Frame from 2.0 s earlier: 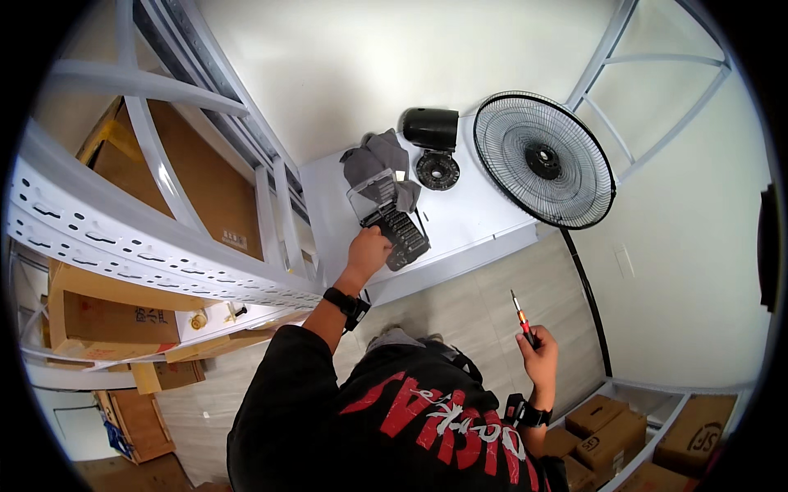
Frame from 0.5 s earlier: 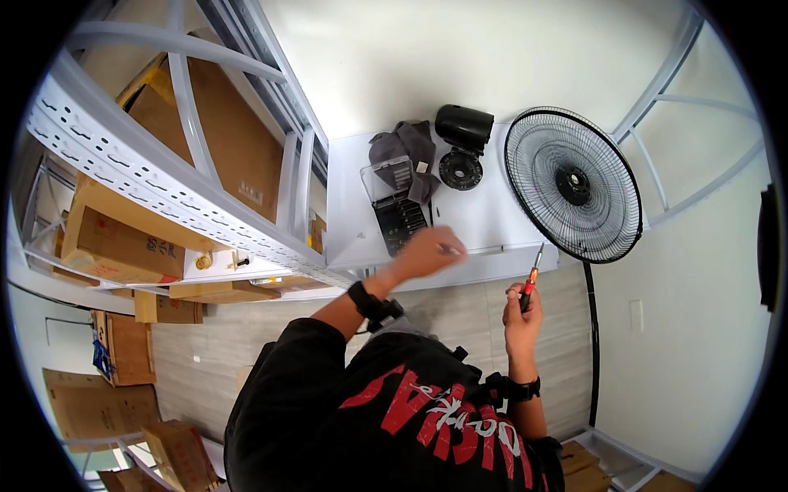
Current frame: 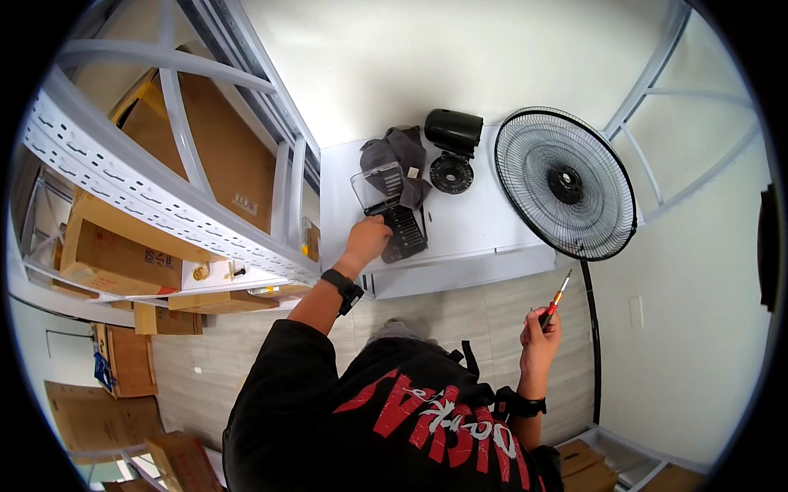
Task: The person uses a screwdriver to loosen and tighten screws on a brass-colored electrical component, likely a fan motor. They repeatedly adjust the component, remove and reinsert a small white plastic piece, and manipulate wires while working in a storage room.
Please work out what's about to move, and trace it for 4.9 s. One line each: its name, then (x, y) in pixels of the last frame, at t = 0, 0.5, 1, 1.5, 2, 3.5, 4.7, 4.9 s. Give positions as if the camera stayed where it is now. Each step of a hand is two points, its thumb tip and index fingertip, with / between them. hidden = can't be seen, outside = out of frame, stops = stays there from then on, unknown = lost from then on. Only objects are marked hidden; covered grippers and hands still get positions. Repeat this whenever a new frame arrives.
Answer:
red and black screwdriver: (553, 306) (551, 319) (544, 334) (473, 419) outside outside outside outside
left hand: (385, 237)/(388, 237) (384, 234)/(385, 237) (395, 218)/(396, 217) (406, 290)/(415, 288) (418, 450)/(426, 451) (494, 491)/(492, 489) (472, 479)/(467, 486) (471, 479)/(466, 486)
right hand: (531, 313)/(537, 313) (528, 326)/(534, 328) (518, 339)/(523, 341) (447, 410)/(452, 411) outside outside stops

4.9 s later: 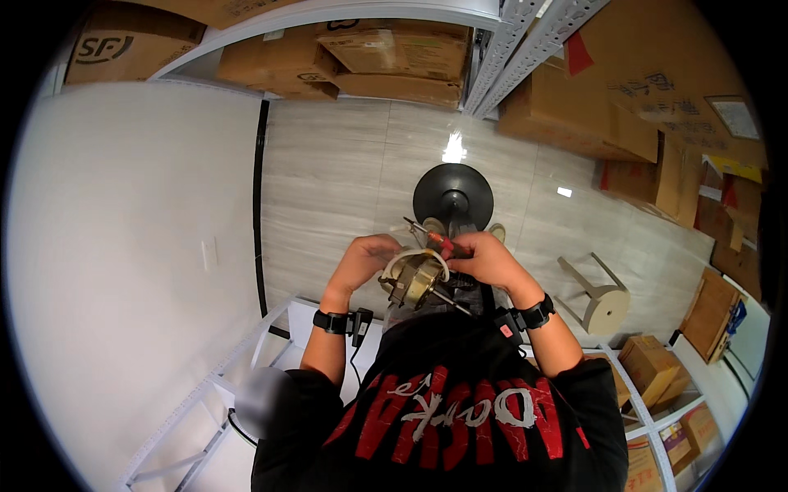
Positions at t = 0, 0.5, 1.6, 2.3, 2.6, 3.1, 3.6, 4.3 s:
red and black screwdriver: (438, 240) (440, 232) (476, 237) (496, 237) (489, 242) (476, 259) (477, 268) (466, 275)
brass fan motor on pedestal: (412, 278) (419, 276) (447, 278) (446, 286) (440, 291) (424, 289) (422, 287) (416, 282)
left hand: (392, 264)/(400, 252) (398, 264)/(405, 252) (424, 256)/(428, 248) (426, 262)/(427, 254) (429, 269)/(429, 261) (430, 270)/(432, 263) stops
right hand: (448, 264)/(446, 257) (447, 258)/(448, 253) (473, 256)/(465, 245) (481, 265)/(489, 258) (473, 270)/(483, 263) (464, 274)/(465, 268) (464, 277)/(463, 271) (457, 278)/(456, 272)

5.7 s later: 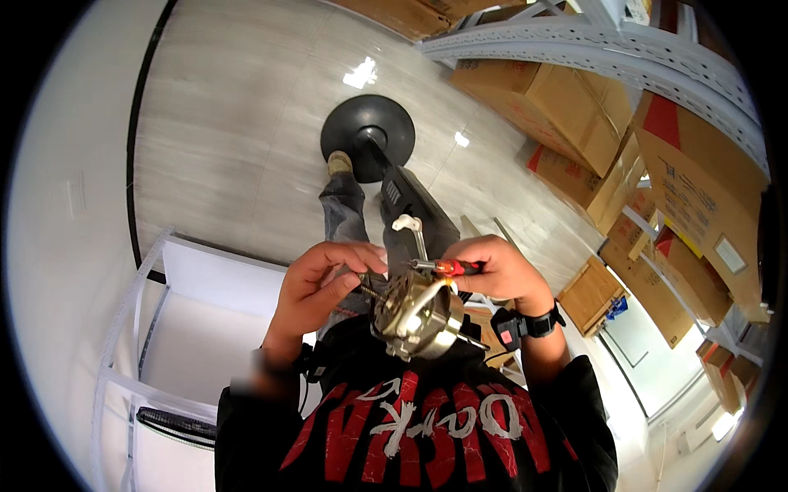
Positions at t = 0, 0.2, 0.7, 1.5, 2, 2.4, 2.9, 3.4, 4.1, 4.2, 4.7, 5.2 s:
red and black screwdriver: (448, 267) (432, 240) (407, 227) (404, 230) (403, 232) (402, 229) (416, 204) (421, 202) (430, 230) (438, 220) (456, 217) (467, 244)
brass fan motor on pedestal: (419, 315) (418, 310) (410, 293) (382, 272) (384, 271) (388, 267) (404, 258) (419, 262) (438, 279) (443, 275) (446, 301) (428, 314)
left hand: (360, 279)/(365, 269) (372, 308)/(378, 301) (379, 321)/(383, 315) (337, 320)/(335, 314) (343, 302)/(344, 296) (350, 296)/(349, 288) (351, 297)/(353, 288) (365, 297)/(368, 292) (385, 288)/(392, 281) (386, 293)/(392, 287) (342, 278)/(342, 273) (372, 274)/(374, 265)
right hand: (450, 285)/(445, 273) (442, 273)/(430, 250) (430, 251)/(413, 232) (417, 252)/(411, 239) (415, 253)/(419, 251) (417, 250)/(418, 253) (431, 236)/(432, 229) (443, 238)/(422, 228) (448, 259)/(427, 244) (454, 251)/(437, 235) (463, 276)/(452, 245) (462, 293)/(455, 269)

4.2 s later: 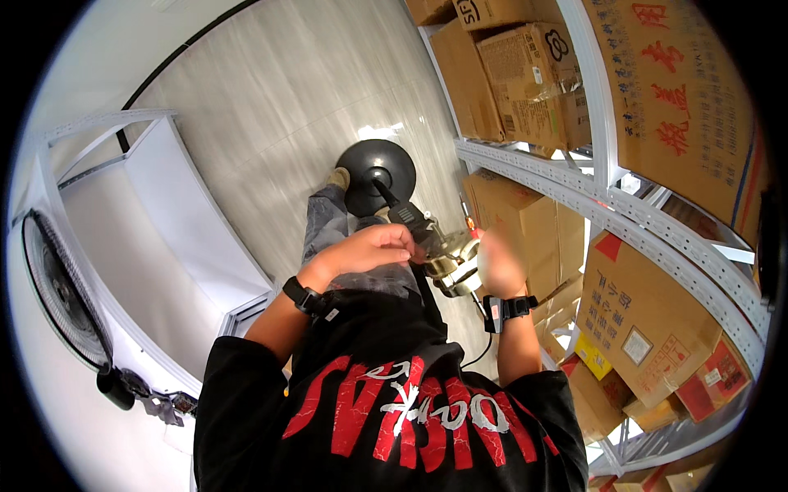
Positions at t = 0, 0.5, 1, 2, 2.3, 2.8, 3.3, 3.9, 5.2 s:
red and black screwdriver: (472, 226) (477, 234) (475, 255) (486, 282) (499, 280) (470, 255) (462, 246) (462, 238) (456, 237)
brass fan motor on pedestal: (456, 263) (446, 284) (457, 268) (458, 268) (457, 268) (459, 268) (460, 266) (460, 264) (456, 272)
small white plastic piece: (464, 209) (464, 209) (458, 210) (444, 210) (440, 211) hidden hidden (436, 213) hidden
left hand: (407, 255)/(412, 254) (397, 218)/(403, 214) (435, 222)/(444, 215) (444, 246)/(446, 241) (441, 245)/(446, 240) (445, 244)/(448, 238) (445, 247)/(449, 238) stops
right hand: (473, 249)/(460, 238) (466, 272)/(466, 250) (463, 280)/(466, 262) (467, 277)/(469, 271) (471, 278)/(472, 278) (469, 276)/(466, 262) (468, 275)/(465, 260) (473, 267)/(467, 257) (466, 273)/(464, 265)

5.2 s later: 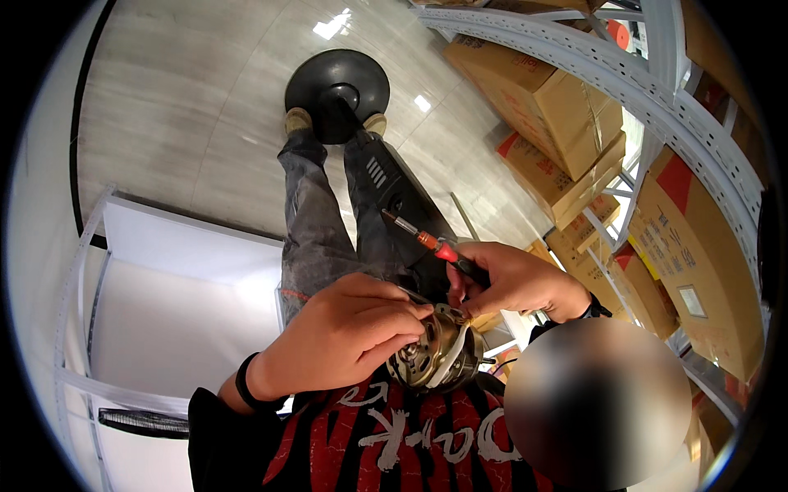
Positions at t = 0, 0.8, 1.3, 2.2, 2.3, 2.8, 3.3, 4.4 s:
red and black screwdriver: (437, 246) (460, 238) (490, 260) (482, 260) (478, 259) (462, 248) (461, 243) (477, 277)
brass fan motor on pedestal: (436, 349) (433, 347) (426, 334) (398, 309) (391, 306) (380, 301) (391, 317) (408, 332)
left hand: (413, 341)/(413, 330) (412, 298)/(416, 291) (417, 282)/(423, 277) (409, 261)/(405, 251) (402, 255)/(399, 245) (387, 251)/(384, 237) (429, 300)/(406, 260) (427, 319)/(424, 290)
right hand: (461, 313)/(458, 291) (467, 298)/(468, 285) (479, 306)/(481, 299) (449, 311)/(460, 285) (445, 309)/(455, 282) (433, 301)/(438, 270) (438, 284)/(440, 266) (482, 285)/(478, 276)

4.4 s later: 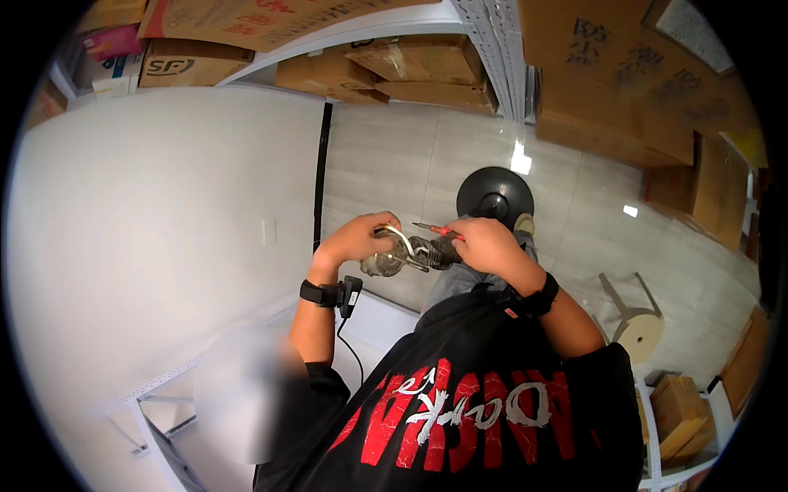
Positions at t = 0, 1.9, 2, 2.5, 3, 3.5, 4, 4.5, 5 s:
red and black screwdriver: (442, 230) (423, 245) (423, 246) (425, 248) (415, 243) (414, 243) (419, 236) (423, 234) (423, 230)
left hand: (391, 243)/(396, 232) (388, 252)/(390, 242) (388, 251)/(389, 241) (390, 249)/(391, 240) (388, 250)/(389, 242) (393, 241)/(394, 234) (397, 236)/(397, 232) (401, 232)/(399, 227) (404, 231)/(397, 220)
right hand: (456, 240)/(458, 237) (443, 256)/(442, 254) (436, 255)/(442, 256) (440, 255)/(441, 255) (434, 255)/(435, 249) (432, 250)/(431, 245) (437, 242)/(433, 237) (433, 238)/(442, 234) (433, 234)/(440, 230)

